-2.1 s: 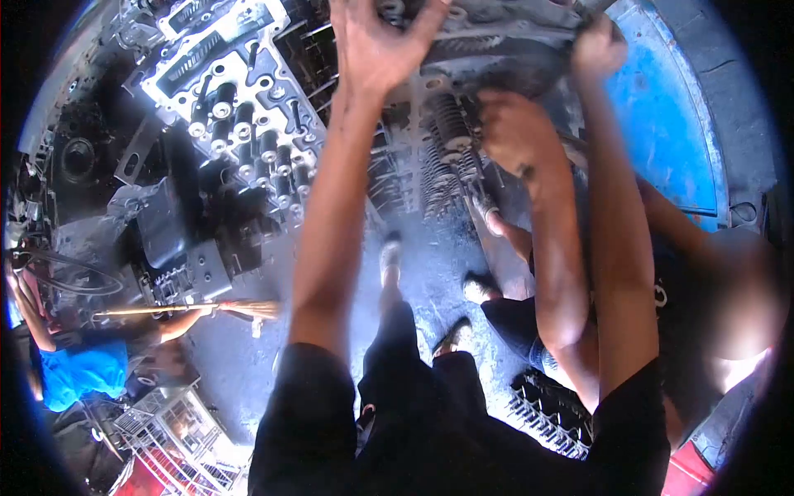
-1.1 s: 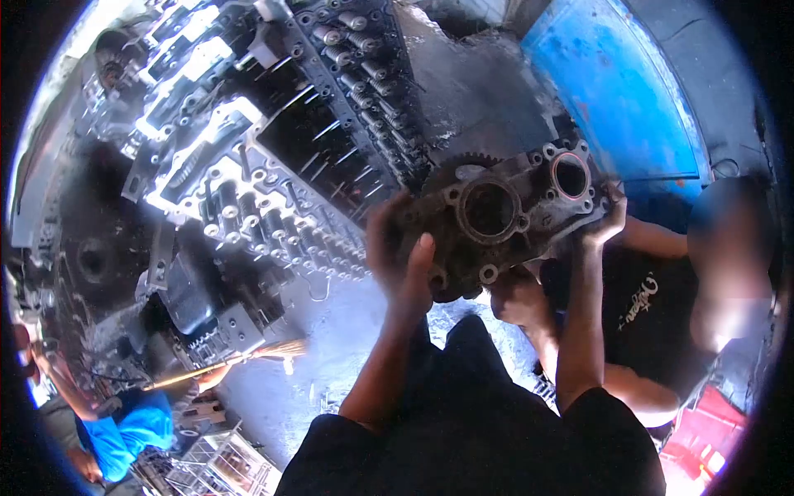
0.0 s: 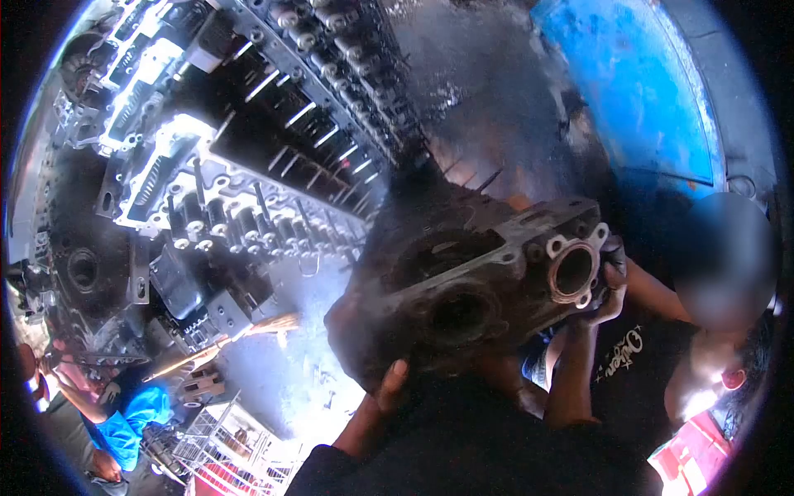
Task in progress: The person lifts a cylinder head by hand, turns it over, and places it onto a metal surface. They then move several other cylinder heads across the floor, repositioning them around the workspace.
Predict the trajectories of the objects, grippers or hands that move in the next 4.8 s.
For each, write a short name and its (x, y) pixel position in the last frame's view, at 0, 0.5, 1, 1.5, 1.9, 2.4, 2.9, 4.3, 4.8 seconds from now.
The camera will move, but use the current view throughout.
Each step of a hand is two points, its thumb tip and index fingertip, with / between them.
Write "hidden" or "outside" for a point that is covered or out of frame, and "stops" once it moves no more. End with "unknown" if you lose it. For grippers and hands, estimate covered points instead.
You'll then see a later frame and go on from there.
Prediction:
dark cylinder head with gear and red-ringed port: (453, 273) (477, 322) (481, 337) (459, 320) (457, 325) (473, 329) (468, 314) (508, 330) (503, 341)
left hand: (399, 360)/(345, 300) (445, 422)/(427, 378) (433, 434)/(429, 392) (398, 410)/(403, 368) (411, 418)/(416, 386) (442, 420)/(449, 389) (390, 367)/(382, 309) (425, 336)/(438, 306) (435, 382)/(437, 335)
right hand: (598, 278)/(590, 250) (589, 334)/(589, 316) (566, 352)/(566, 339) (542, 335)/(541, 329) (511, 274)/(514, 273) (524, 274)/(526, 275) (611, 276)/(612, 263) (604, 338)/(601, 327) (617, 328)/(615, 322)

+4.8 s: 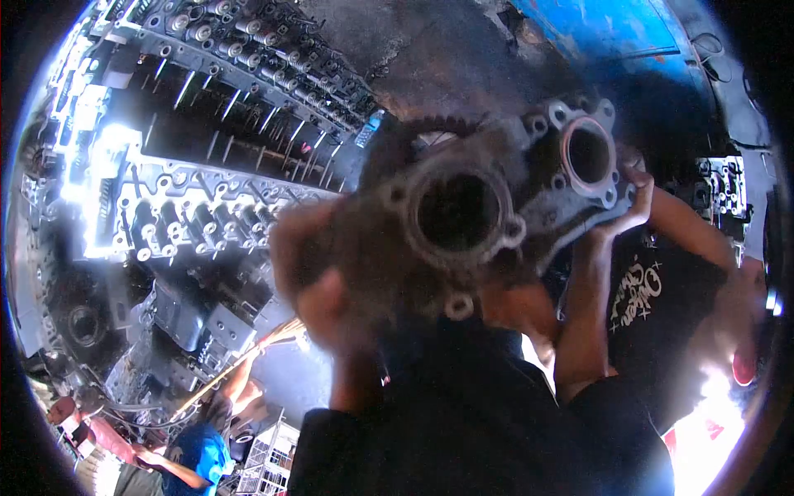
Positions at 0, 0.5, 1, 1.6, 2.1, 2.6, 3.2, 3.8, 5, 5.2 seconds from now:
dark cylinder head with gear and red-ringed port: (465, 211) (461, 206) (467, 222) (470, 291) (470, 291) (463, 305) (449, 304) (447, 232) (469, 254) (476, 281)
left hand: (341, 271)/(336, 206) (346, 301)/(340, 221) (400, 329)/(394, 266) (430, 425)/(431, 392) (451, 398)/(439, 364) (464, 432)/(458, 397) (437, 400)/(426, 346) (409, 276)/(445, 167) (463, 325)/(434, 259) (420, 377)/(408, 339)
right hand: (631, 175)/(626, 168) (640, 173)/(628, 160) (630, 262)/(624, 254) (616, 329)/(610, 324) (610, 328)/(606, 315) (538, 227)/(519, 253) (558, 302)/(560, 292) (573, 325)/(581, 325) (644, 265)/(640, 266) (626, 295)/(624, 293)

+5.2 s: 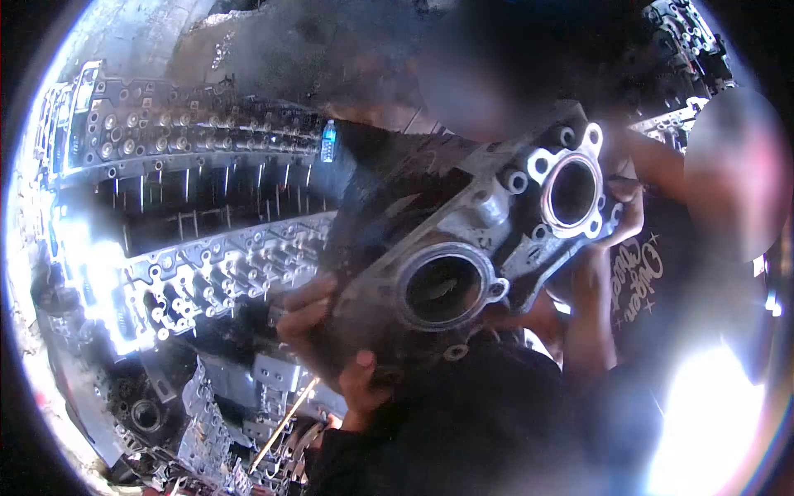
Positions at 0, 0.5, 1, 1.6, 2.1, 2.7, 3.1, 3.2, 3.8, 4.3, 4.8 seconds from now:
dark cylinder head with gear and red-ringed port: (459, 242) (463, 192) (364, 94) (362, 87) (356, 107) hidden hidden hidden (292, 156) stops
left hand: (400, 365)/(371, 330) (360, 361)/(337, 306) (222, 194)/(202, 163) (219, 187)/(206, 151) (216, 201)/(205, 157) (288, 123)/(272, 102) (342, 199)/(322, 176) (347, 212)/(327, 188) (297, 416)/(275, 405) (478, 396)/(470, 394) (537, 357)/(533, 356)
right hand: (608, 187)/(604, 184) (624, 185)/(610, 154) (600, 178)/(562, 132) (467, 428)/(479, 415) (493, 409)/(492, 408) (529, 403)/(525, 402) (488, 417)/(482, 416) (486, 414)/(479, 413) (584, 356)/(579, 357) (611, 320)/(605, 320) (632, 262)/(628, 264)

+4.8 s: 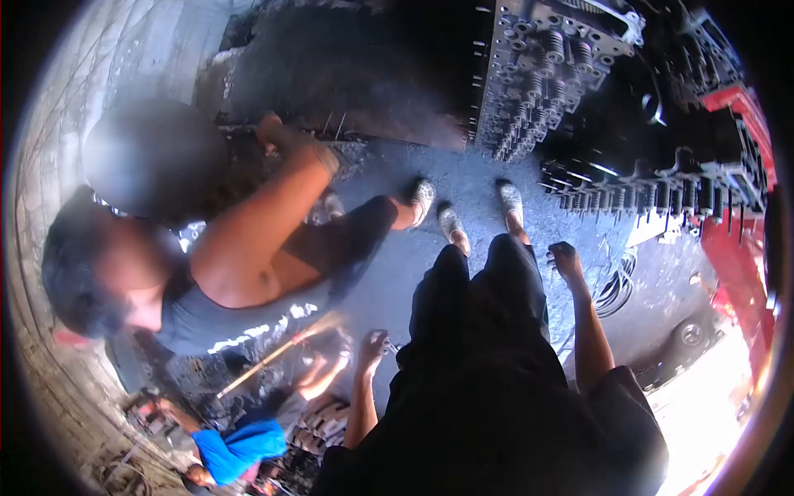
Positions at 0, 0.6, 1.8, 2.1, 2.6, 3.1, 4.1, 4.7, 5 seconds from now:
dark cylinder head with gear and red-ringed port: (242, 161) (242, 161) (242, 161) (242, 161) (266, 201) (266, 174) (281, 198) (267, 225) (239, 203)
left hand: (385, 331)/(387, 331) (454, 343)/(454, 340) (158, 141)/(149, 158) (159, 133)/(152, 154) (158, 157)/(167, 162) (167, 166)/(173, 157) (176, 196)/(176, 198) (196, 226)/(198, 227) (182, 204)/(185, 201)
right hand: (552, 246)/(550, 249) (591, 216)/(587, 219) (168, 20)/(177, 23) (152, 44)/(158, 47) (117, 174)/(121, 174) (133, 221)/(138, 226) (143, 225)/(147, 231) (149, 223)/(153, 223) (143, 206)/(146, 207)

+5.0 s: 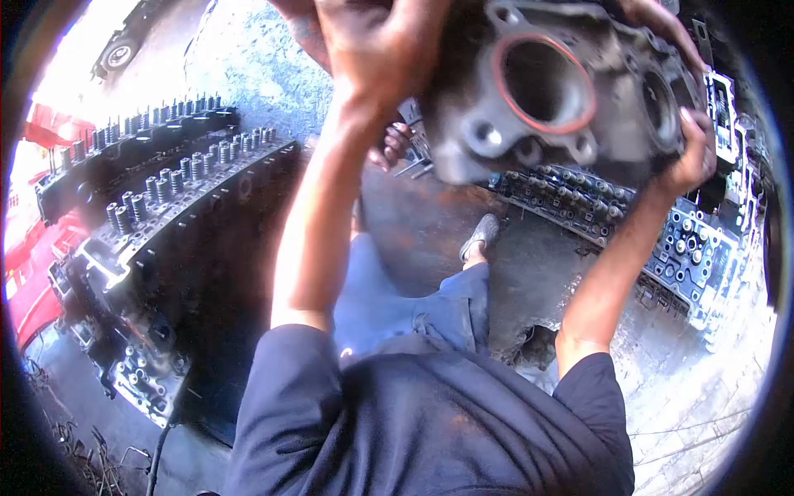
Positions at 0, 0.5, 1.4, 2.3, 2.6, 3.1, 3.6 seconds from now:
dark cylinder head with gear and red-ringed port: (546, 97) (549, 110) (576, 170) (489, 75) (445, 82) (566, 251) (457, 301)
left hand: outside outside (545, 30)/(552, 21) outside outside (615, 132)/(617, 138) (250, 274)/(258, 247)
right hand: (686, 113)/(679, 108) (693, 148)/(692, 136) (686, 255)/(679, 258) (655, 98)/(658, 113) (603, 147)/(600, 170) (639, 354)/(637, 351) (566, 381)/(582, 365)

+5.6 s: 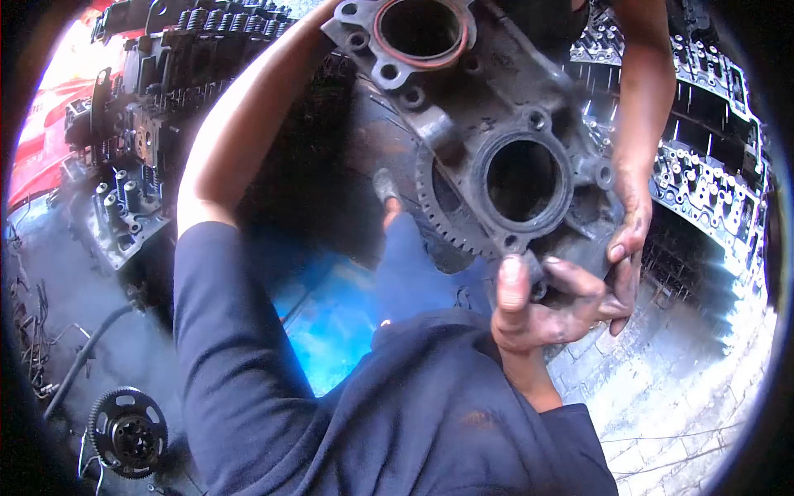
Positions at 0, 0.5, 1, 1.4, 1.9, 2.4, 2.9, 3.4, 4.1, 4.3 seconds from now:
dark cylinder head with gear and red-ringed port: hidden (473, 116) (454, 131) (446, 149) (351, 186) (372, 182) (395, 177) (401, 221) (371, 250) (359, 237)

